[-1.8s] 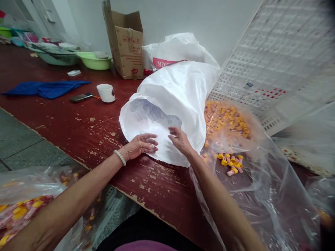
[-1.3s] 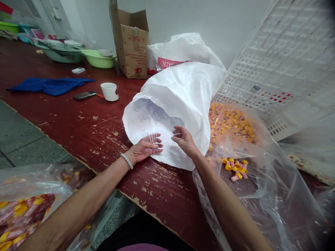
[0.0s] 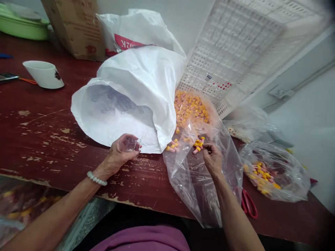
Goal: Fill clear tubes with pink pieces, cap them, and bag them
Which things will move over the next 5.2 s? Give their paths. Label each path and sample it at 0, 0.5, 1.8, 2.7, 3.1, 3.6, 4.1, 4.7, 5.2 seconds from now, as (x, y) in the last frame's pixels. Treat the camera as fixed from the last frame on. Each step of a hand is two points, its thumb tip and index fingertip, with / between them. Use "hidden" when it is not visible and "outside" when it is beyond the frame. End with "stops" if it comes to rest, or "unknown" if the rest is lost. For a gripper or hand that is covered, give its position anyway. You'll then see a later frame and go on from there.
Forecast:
bunch of clear tubes: (132, 145) (148, 158) (156, 161) (162, 167) (151, 165) (149, 163) (153, 164) (162, 168) (162, 170)
pink piece with yellow cap: hidden (196, 151) (165, 159) hidden hidden hidden hidden hidden hidden
pink piece with yellow cap: hidden hidden (197, 144) (169, 168) (153, 161) (151, 159) (154, 161) hidden hidden
pink piece with yellow cap: hidden hidden hidden hidden hidden hidden hidden (207, 151) (171, 168)
left hand: (141, 152)/(137, 141) (158, 166)/(156, 156) (164, 173)/(162, 162) (166, 179)/(166, 170) (157, 175)/(153, 164) (156, 173)/(152, 164) (161, 174)/(157, 165) (165, 177)/(165, 168) (168, 181)/(169, 172)
right hand: (202, 148)/(198, 145) (197, 152)/(194, 150) (195, 145)/(194, 143) (177, 181)/(173, 167) (179, 145)/(179, 142) (182, 150)/(181, 146) (204, 154)/(201, 150) (205, 153)/(205, 149) (171, 173)/(172, 167)

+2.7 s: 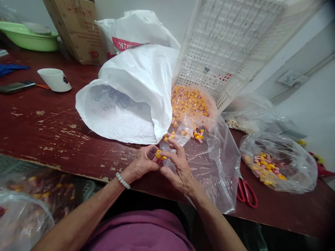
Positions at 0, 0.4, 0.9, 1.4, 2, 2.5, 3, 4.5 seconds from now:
bunch of clear tubes: (155, 155) (146, 154) (144, 152) (148, 154) (156, 157) (156, 159) (159, 156) (158, 161)
pink piece with yellow cap: (159, 154) (148, 151) (146, 149) (149, 150) hidden hidden hidden hidden
pink piece with yellow cap: hidden hidden hidden hidden (201, 141) (160, 153) (157, 153) (153, 155)
left hand: (159, 166)/(159, 158) (151, 163)/(148, 153) (150, 161)/(147, 153) (156, 162)/(152, 154) (159, 165)/(159, 157) (162, 168)/(163, 160) (162, 166)/(160, 159) (164, 174)/(162, 165)
right hand: (165, 165)/(163, 154) (176, 138)/(177, 135) (179, 142)/(179, 139) (201, 146)/(198, 142) (198, 143)/(199, 139) (160, 158)/(162, 153) (178, 150)/(173, 146) (170, 166)/(171, 142)

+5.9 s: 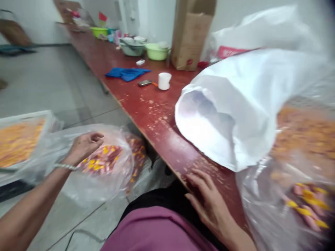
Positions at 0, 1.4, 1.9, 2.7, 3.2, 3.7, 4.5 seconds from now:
white woven sack: (236, 105) hidden hidden (228, 113) (238, 104) stops

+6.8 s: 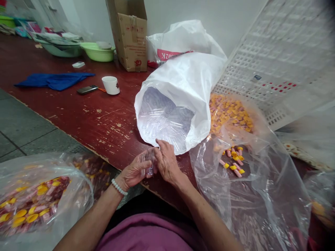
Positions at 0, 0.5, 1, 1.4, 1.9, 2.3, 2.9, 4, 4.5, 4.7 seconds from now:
bunch of clear tubes: (149, 162) (146, 156) (154, 150) (158, 152) (153, 154) (122, 146) (124, 150) (168, 159) (171, 164) (173, 163)
left hand: (152, 160)/(157, 148) (155, 156)/(153, 149) (162, 151)/(158, 145) (165, 160)/(161, 149) (159, 156)/(157, 145) (124, 145)/(126, 136) (131, 148)/(131, 137) (177, 171)/(172, 151) (177, 174)/(176, 155) (178, 174)/(176, 155)
right hand: (157, 148)/(157, 140) (172, 150)/(175, 141) (172, 153)/(175, 140) (167, 160)/(170, 145) (166, 162)/(166, 144) (174, 153)/(176, 149) (147, 152)/(151, 145) (165, 166)/(175, 145) (165, 178)/(179, 153) (167, 174)/(180, 153)

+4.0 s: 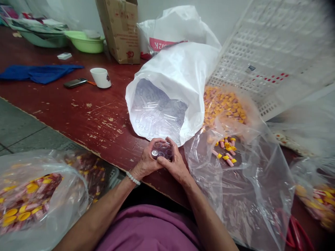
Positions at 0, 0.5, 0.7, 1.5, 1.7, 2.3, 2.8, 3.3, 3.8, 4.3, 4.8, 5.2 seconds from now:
bunch of clear tubes: (161, 151) (164, 156) (166, 155) (165, 149) (165, 149) (164, 149) (162, 147) (164, 153) stops
clear tube: hidden hidden hidden (167, 145) (166, 143) (183, 131) (178, 146) (172, 152) hidden hidden hidden hidden
right hand: (158, 158)/(168, 137) (158, 169)/(171, 145) (160, 166)/(173, 145) (166, 156)/(159, 149) (164, 154)/(159, 150) (189, 138)/(191, 132) (175, 150)/(178, 148) (172, 156)/(169, 152) (175, 159)/(171, 149) (176, 162)/(179, 141) (176, 162)/(179, 146) (219, 154)/(216, 150)

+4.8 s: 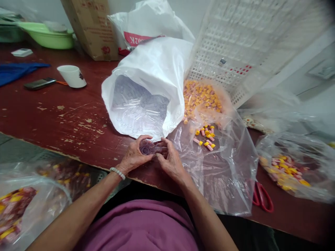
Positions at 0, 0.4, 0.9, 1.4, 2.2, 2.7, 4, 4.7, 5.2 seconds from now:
pink piece with yellow cap: hidden hidden (206, 141) (219, 139) (156, 146) (158, 148) (159, 146) stops
pink piece with yellow cap: hidden hidden hidden hidden hidden (207, 144) (154, 142) stops
pink piece with yellow cap: hidden hidden hidden hidden hidden hidden (199, 132) (152, 149) (144, 150)
right hand: (159, 154)/(161, 138) (199, 141)/(197, 138) (200, 139)/(203, 136) (202, 141)/(204, 130) (167, 152)/(157, 146) (208, 145)/(207, 142) (201, 133)/(198, 131) (150, 151)/(148, 146) (155, 157)/(142, 150)

